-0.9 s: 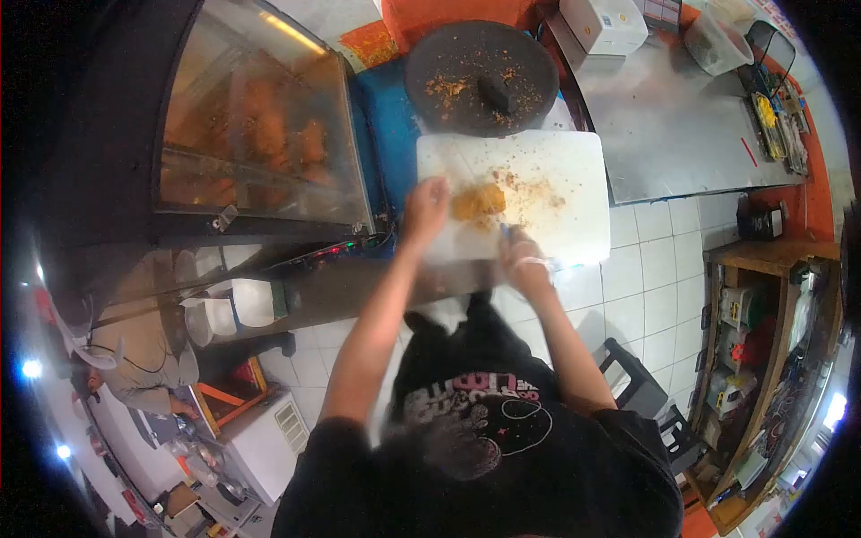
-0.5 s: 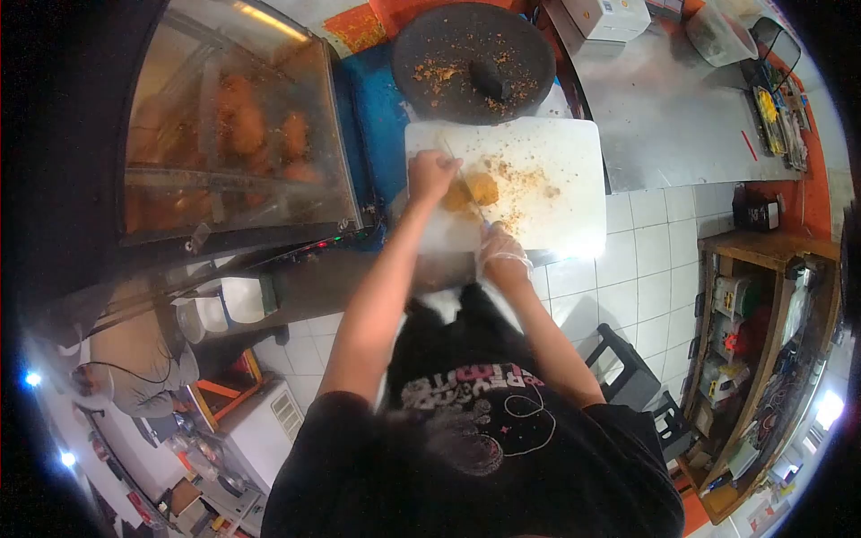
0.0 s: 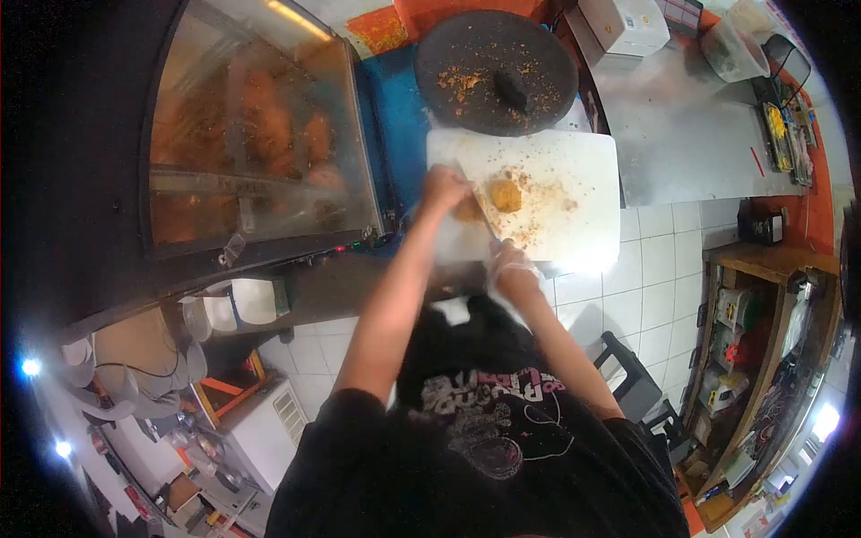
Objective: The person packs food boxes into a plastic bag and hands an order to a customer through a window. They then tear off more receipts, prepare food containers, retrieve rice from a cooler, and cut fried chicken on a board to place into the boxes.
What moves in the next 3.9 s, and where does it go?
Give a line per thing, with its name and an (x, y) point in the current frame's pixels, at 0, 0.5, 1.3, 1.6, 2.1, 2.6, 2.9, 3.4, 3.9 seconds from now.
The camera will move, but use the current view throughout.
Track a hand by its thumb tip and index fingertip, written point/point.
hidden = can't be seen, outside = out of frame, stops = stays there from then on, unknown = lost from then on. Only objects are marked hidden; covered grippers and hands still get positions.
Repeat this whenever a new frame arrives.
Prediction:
kitchen knife with blue handle: (480, 211) (470, 213) (512, 195) (513, 189) (539, 184) stops
fried chicken portion: (495, 199) (495, 199) (495, 199) (495, 199) (476, 202) (500, 200) (422, 262) (233, 308) (217, 325)
left hand: (474, 182)/(466, 185) (459, 186)/(450, 190) (502, 166)/(491, 168) (496, 165)/(484, 169) (419, 301)/(423, 299) (357, 334)/(356, 323) (313, 347)/(312, 335) (283, 391)/(283, 385) (267, 389)/(238, 365)
right hand: (495, 257)/(499, 247) (483, 258)/(486, 250) (526, 230)/(535, 232) (535, 226)/(534, 215) (458, 209)/(486, 173) (470, 214)/(477, 203) (402, 274)/(404, 255) (230, 322)/(222, 312) (264, 322)/(243, 316)

